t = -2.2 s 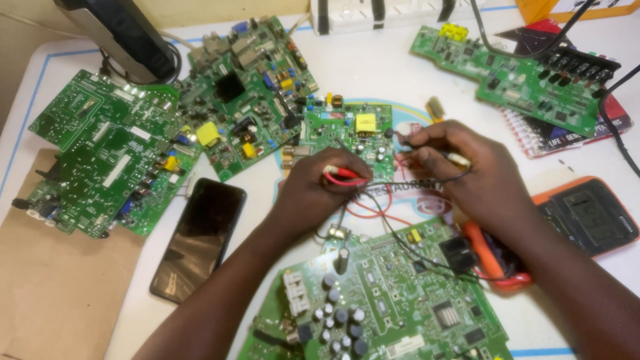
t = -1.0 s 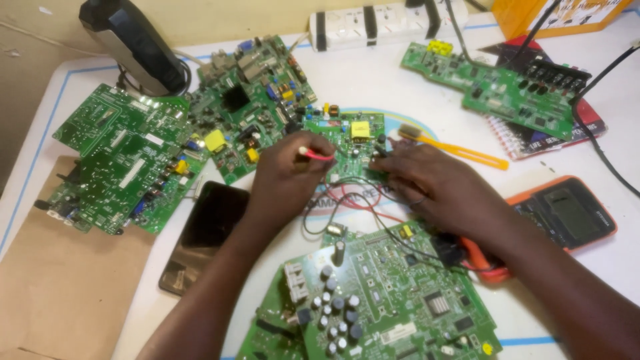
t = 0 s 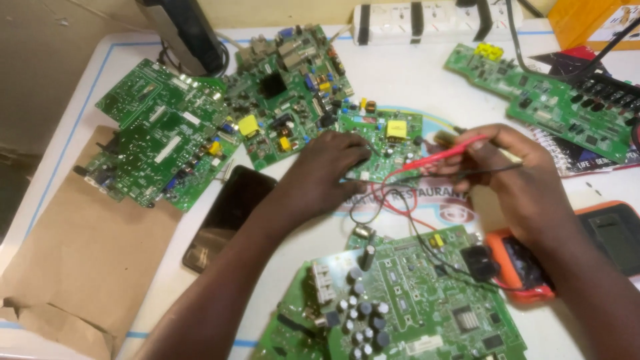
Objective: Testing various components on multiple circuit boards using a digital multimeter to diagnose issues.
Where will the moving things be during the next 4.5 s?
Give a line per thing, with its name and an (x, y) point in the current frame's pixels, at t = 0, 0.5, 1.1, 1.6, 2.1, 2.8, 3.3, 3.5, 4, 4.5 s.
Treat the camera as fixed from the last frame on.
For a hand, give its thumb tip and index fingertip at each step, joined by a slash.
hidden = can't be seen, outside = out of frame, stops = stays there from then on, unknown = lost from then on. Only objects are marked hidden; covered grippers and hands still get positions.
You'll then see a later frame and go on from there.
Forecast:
small square green circuit board with yellow transformer: (378, 146) (386, 123) (377, 120) (413, 109) (413, 106) (393, 129) (390, 133) (393, 124) (404, 109) (407, 109)
red multimeter probe: (438, 157) (471, 129) (451, 162) (469, 162) (462, 166) (474, 144) (467, 152) (468, 152) (475, 145) (478, 147)
black multimeter probe: (482, 146) (505, 148) (463, 167) (480, 166) (473, 169) (488, 153) (481, 160) (483, 159) (489, 155) (489, 158)
left hand: (368, 187)/(371, 156) (353, 152)/(368, 134) (321, 121)/(323, 112) (341, 135)/(345, 105) (378, 164)/(384, 144) (345, 132)/(347, 145) (343, 128)/(340, 141) (366, 163)/(344, 122) (372, 161)/(372, 127) (369, 168)/(364, 117)
right hand: (466, 146)/(456, 160) (498, 134)/(494, 129) (435, 175)/(429, 149) (447, 172)/(445, 162) (436, 174)/(440, 177) (460, 152)/(454, 145) (452, 162)/(447, 153) (448, 165)/(449, 153) (450, 160)/(457, 147) (450, 168)/(464, 148)

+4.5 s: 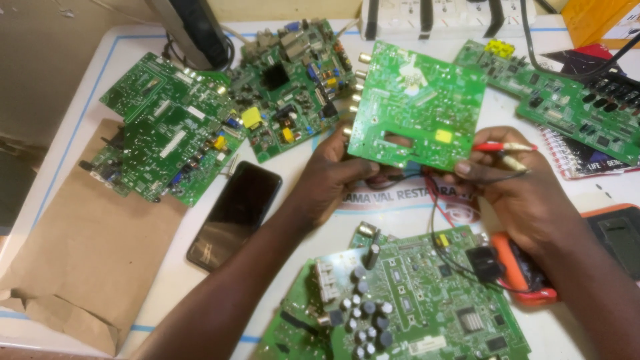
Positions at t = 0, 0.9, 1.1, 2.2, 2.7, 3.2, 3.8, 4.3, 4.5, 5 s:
small square green circuit board with yellow transformer: (417, 107) (423, 105) (421, 105) (408, 117) (421, 113) (406, 111) (411, 121) stops
red multimeter probe: (490, 147) (493, 148) (493, 146) (480, 150) (502, 137) (505, 142) (438, 178) (436, 178) stops
black multimeter probe: (501, 158) (505, 157) (505, 156) (495, 158) (514, 149) (535, 153) (466, 195) (462, 194) stops
left hand: (378, 166)/(373, 114) (376, 164)/(351, 121) (377, 161)/(358, 120) (385, 168)/(381, 136) (378, 160)/(370, 160) (371, 157)/(352, 141) (387, 168)/(384, 166) stops
right hand: (460, 168)/(475, 148) (460, 171)/(482, 151) (462, 168)/(480, 148) (458, 166)/(463, 157) (471, 159)/(485, 140) (504, 133)/(493, 148) (436, 189)/(426, 174) (432, 189)/(415, 173) (431, 191)/(414, 173) (430, 190)/(411, 167)

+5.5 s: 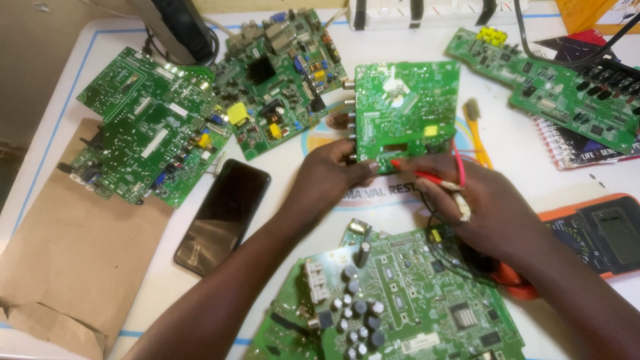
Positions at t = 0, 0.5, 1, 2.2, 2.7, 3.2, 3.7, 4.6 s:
red multimeter probe: (422, 174) (425, 173) (427, 172) (440, 169) (442, 167) (445, 165) (445, 166) (441, 168)
black multimeter probe: (451, 192) (452, 190) (453, 189) (463, 181) stops
left hand: (377, 165)/(354, 143) (374, 164)/(373, 160) (376, 164)/(374, 158) (378, 165)/(376, 166) (377, 165)/(371, 159) (379, 164)/(351, 142) (377, 164)/(375, 169) (373, 162)/(357, 149)
right hand: (422, 186)/(402, 165) (422, 184)/(402, 165) (422, 185)/(401, 164) (434, 176)/(415, 173) (435, 174)/(415, 168) (442, 168)/(421, 167) (438, 169)/(421, 171) (429, 172)/(415, 167)

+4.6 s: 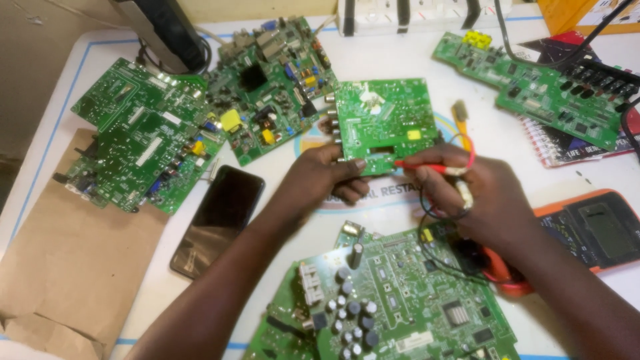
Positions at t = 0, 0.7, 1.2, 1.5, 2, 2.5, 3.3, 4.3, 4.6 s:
small square green circuit board with yellow transformer: (386, 125) (378, 141) stops
red multimeter probe: (430, 167) (422, 174) (344, 127) (358, 135) (352, 158) stops
black multimeter probe: (453, 180) (461, 183) (450, 175) (443, 184) (414, 191) (411, 194) (416, 184) stops
left hand: (364, 163)/(350, 151) (402, 198)/(406, 182) (335, 145)/(339, 146) (352, 154)/(354, 152) (357, 173)/(359, 175) (355, 173)/(358, 174) (354, 173)/(357, 173) (364, 180)/(362, 175) (364, 178)/(363, 175)
right hand: (419, 172)/(406, 167) (422, 186)/(411, 177) (442, 156)/(403, 176) (415, 186)/(413, 187) (405, 199)/(383, 185) (402, 201)/(387, 189) (408, 191)/(395, 174) (408, 194)/(390, 175) (407, 193)/(388, 176)

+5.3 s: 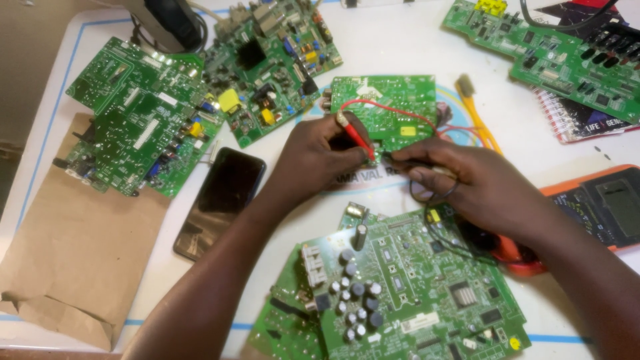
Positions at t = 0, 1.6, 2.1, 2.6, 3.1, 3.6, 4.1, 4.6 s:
red multimeter probe: (355, 135) (398, 95) (398, 95) (398, 95) (398, 95) (398, 95) (399, 103) hidden
black multimeter probe: (420, 164) (467, 132) (462, 134) (460, 131) (453, 100) (451, 109) (434, 117) (472, 91)
right hand: (415, 174)/(395, 158) (449, 136)/(444, 111) (445, 135)/(442, 113) (444, 135)/(442, 114) (433, 107)/(421, 86) (437, 109)/(426, 104) (427, 120)/(420, 109) (463, 101)/(454, 85)

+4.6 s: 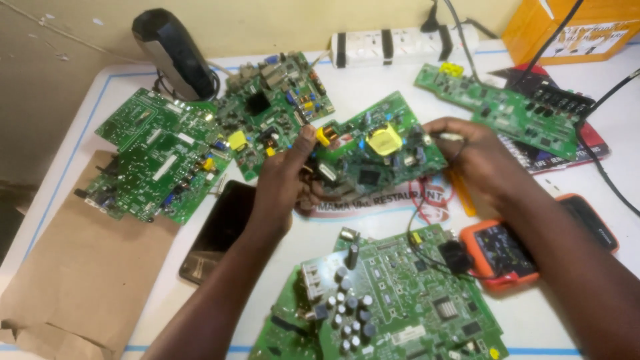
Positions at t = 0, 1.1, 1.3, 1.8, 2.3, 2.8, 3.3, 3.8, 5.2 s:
small square green circuit board with yellow transformer: (374, 152) (363, 180) (364, 179) (369, 174) (374, 175) (378, 176) stops
red multimeter probe: hidden (443, 134) (435, 132) (400, 170) (396, 169) (397, 170) (403, 167) stops
black multimeter probe: (440, 136) (434, 136) (424, 137) (391, 162) (381, 158) (382, 159) stops
left hand: (311, 132)/(321, 170) (328, 162)/(319, 172) (335, 176)/(307, 147) (337, 178)/(326, 141) (345, 183)/(335, 144) (348, 185)/(332, 141) (349, 184)/(327, 140) (350, 185)/(334, 143) (348, 187)/(324, 147)
right hand: (433, 144)/(426, 131) (418, 152)/(427, 137) (423, 138)/(420, 147) (396, 179)/(392, 171) (395, 179)/(389, 168) (392, 177)/(385, 169) (395, 173)/(391, 168) stops

